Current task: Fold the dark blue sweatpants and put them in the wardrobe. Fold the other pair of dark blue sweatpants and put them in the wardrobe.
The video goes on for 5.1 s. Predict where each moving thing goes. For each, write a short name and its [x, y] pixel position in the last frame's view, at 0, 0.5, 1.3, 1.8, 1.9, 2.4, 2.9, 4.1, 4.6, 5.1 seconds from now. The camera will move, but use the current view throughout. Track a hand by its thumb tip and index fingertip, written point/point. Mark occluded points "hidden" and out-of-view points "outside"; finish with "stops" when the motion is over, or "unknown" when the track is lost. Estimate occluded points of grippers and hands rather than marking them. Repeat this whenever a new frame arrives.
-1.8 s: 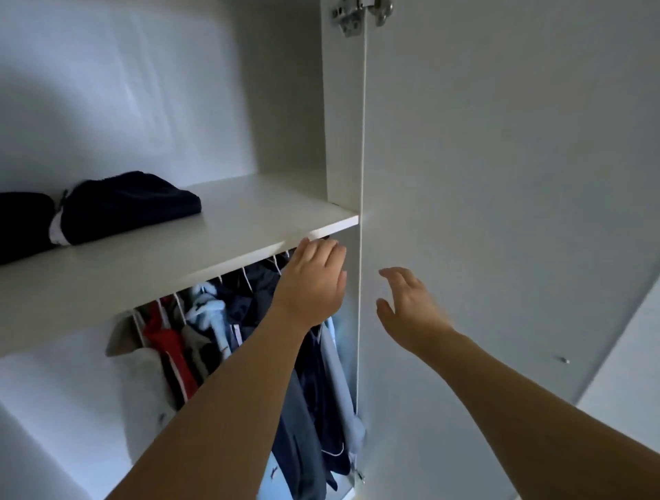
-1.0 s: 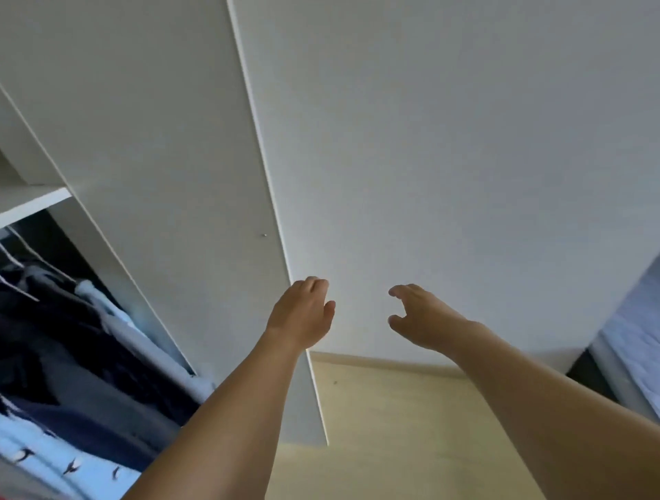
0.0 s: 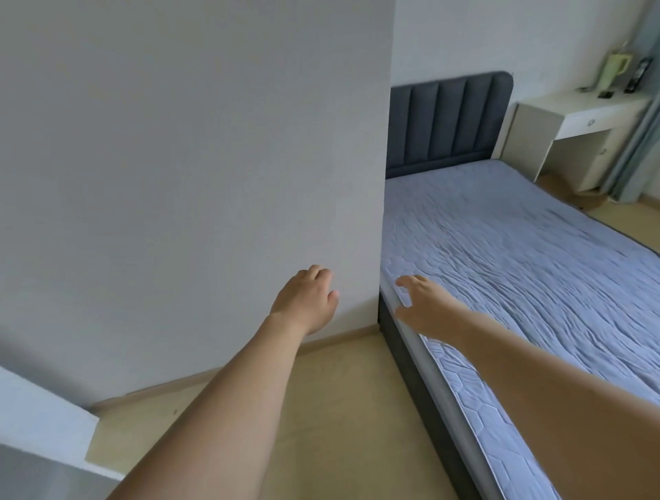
left hand: [333, 284]/[329, 272] [513, 299]/[493, 282] outside outside outside outside outside outside outside outside
right hand: [399, 303]/[396, 275] [589, 304]/[568, 272] outside outside outside outside outside outside outside outside

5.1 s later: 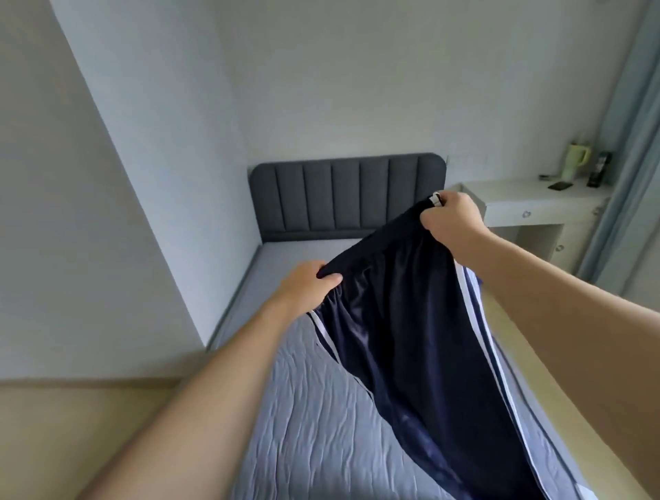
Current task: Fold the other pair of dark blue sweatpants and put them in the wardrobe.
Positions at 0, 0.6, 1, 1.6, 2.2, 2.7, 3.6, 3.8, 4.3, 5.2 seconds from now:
dark blue sweatpants with white side stripes: [423, 356] [275, 249] [233, 244] [259, 242] [278, 261] [270, 259] [294, 268] [274, 269] [182, 340] [394, 415]
left hand: [337, 276]/[325, 287] [203, 118]/[227, 121] [169, 114]/[190, 117] [209, 77]/[204, 96] [219, 141]/[221, 145] [213, 103]/[218, 82] [226, 115]/[208, 122] [204, 93]/[179, 60] [121, 269]/[107, 264] [382, 361]/[385, 368]
right hand: [438, 223]/[440, 212] [345, 109]/[347, 121] [271, 87]/[262, 70] [213, 114]/[245, 118] [299, 119]/[289, 126] [302, 90]/[289, 93] [305, 78]/[284, 80] [246, 103]/[275, 83] [143, 195]/[145, 200] [441, 379]/[436, 371]

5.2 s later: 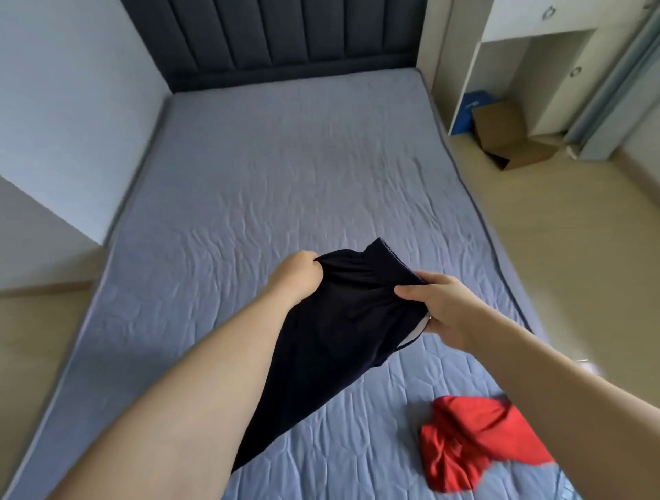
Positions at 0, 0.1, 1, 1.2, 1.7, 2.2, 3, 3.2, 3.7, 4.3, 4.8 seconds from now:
dark blue sweatpants with white side stripes: [320, 350] [349, 349] [342, 358] [331, 360] [342, 354] [337, 355] [326, 340] [323, 342] [324, 347] [327, 347] [338, 359]
left hand: [306, 265]/[311, 276] [343, 278]/[347, 288] [320, 345]/[314, 329] [315, 331]/[311, 326] [318, 322]/[320, 328] [323, 320]/[316, 319] [329, 369]/[325, 345] [318, 377]/[321, 365] [331, 395]/[346, 379] [322, 385]/[332, 372] [338, 334]/[338, 323]
right hand: [397, 293]/[391, 278] [424, 307]/[419, 293] [374, 347]/[373, 350] [355, 354]/[351, 358] [361, 359]/[354, 355] [366, 365]/[368, 374] [366, 360]/[373, 370] [365, 351]/[371, 363] [401, 371]/[390, 362] [381, 356]/[381, 352] [388, 353]/[389, 350]

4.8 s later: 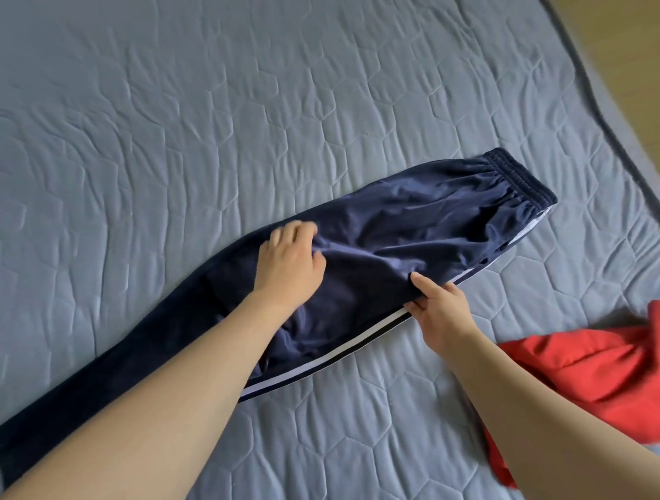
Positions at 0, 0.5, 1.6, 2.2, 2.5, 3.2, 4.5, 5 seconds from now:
dark blue sweatpants with white side stripes: [320, 297] [341, 291] [318, 294] [315, 296] [302, 293] [301, 292] [280, 317] [263, 328]
left hand: [315, 253]/[312, 234] [319, 209]/[325, 210] [275, 235]/[268, 248] [269, 244]/[261, 241] [230, 278]/[231, 276] [213, 294]/[208, 303] [171, 351]/[155, 348] [151, 336]/[136, 328]
right hand: [411, 275]/[412, 269] [421, 275]/[408, 263] [360, 324]/[355, 316] [363, 322]/[351, 322] [326, 345]/[316, 344] [315, 351]/[301, 363] [269, 391]/[263, 404] [249, 381]/[229, 385]

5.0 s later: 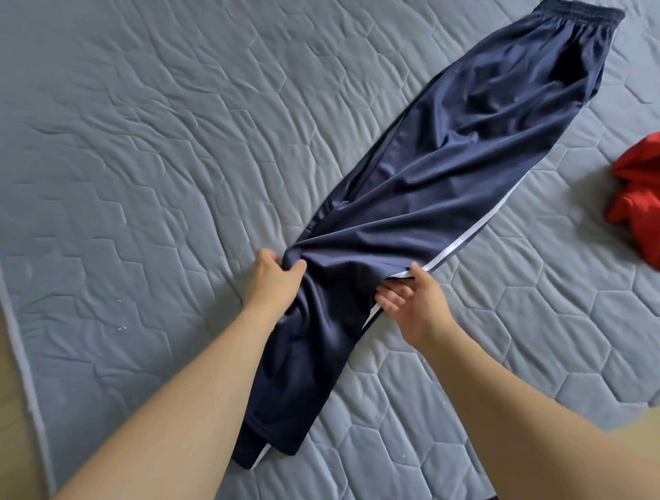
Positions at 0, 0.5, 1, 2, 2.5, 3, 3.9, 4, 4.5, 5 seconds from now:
dark blue sweatpants with white side stripes: [407, 211] [400, 213] [388, 227] [385, 217] [387, 222] [363, 242] [304, 324] [312, 312] [370, 272] [369, 262]
left hand: [301, 261]/[281, 262] [238, 349]/[227, 337] [251, 354]/[246, 346] [212, 331]/[212, 336] [236, 304]/[234, 320] [222, 380]/[205, 389] [120, 477]/[137, 449] [163, 430]/[177, 423] [302, 285]/[297, 303] [317, 263]/[314, 288]
right hand: [409, 264]/[393, 273] [403, 277]/[387, 277] [363, 322]/[362, 324] [328, 340]/[330, 343] [340, 344]/[349, 365] [304, 376]/[301, 373] outside outside [349, 335]/[365, 335] [381, 301]/[377, 293]

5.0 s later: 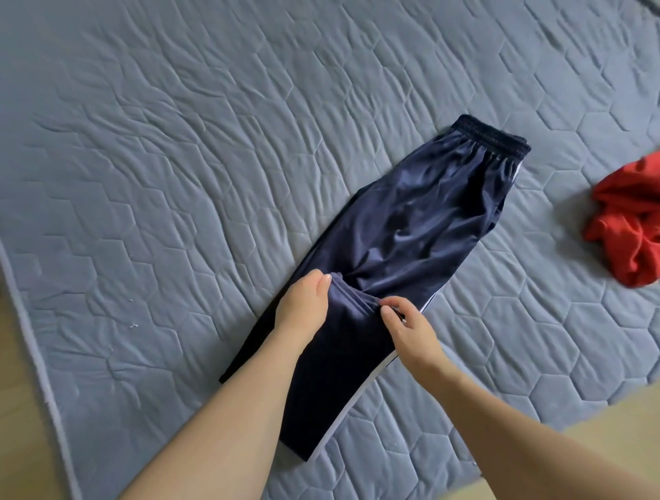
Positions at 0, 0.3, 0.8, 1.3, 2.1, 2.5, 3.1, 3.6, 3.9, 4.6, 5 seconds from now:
dark blue sweatpants with white side stripes: [371, 273] [377, 273] [396, 260] [407, 254] [439, 219] [368, 293] [325, 334] [329, 336] [349, 325] [328, 317] [320, 332]
left hand: [323, 273]/[320, 296] [334, 279]/[328, 291] [373, 219]/[351, 207] [378, 171]/[373, 168] [460, 106]/[462, 108] [346, 193]/[363, 183] [242, 391]/[250, 365] [289, 292]/[277, 284] [323, 241]/[310, 249] [332, 350]/[296, 317] [287, 345]/[248, 334]
right hand: [380, 309]/[378, 302] [378, 332]/[387, 328] [456, 259]/[473, 258] [456, 245]/[458, 245] [512, 109]/[509, 119] [415, 207]/[432, 211] [331, 422]/[317, 395] [396, 309]/[407, 286] [395, 312]/[402, 298] [356, 314]/[348, 280] [328, 288]/[328, 245]

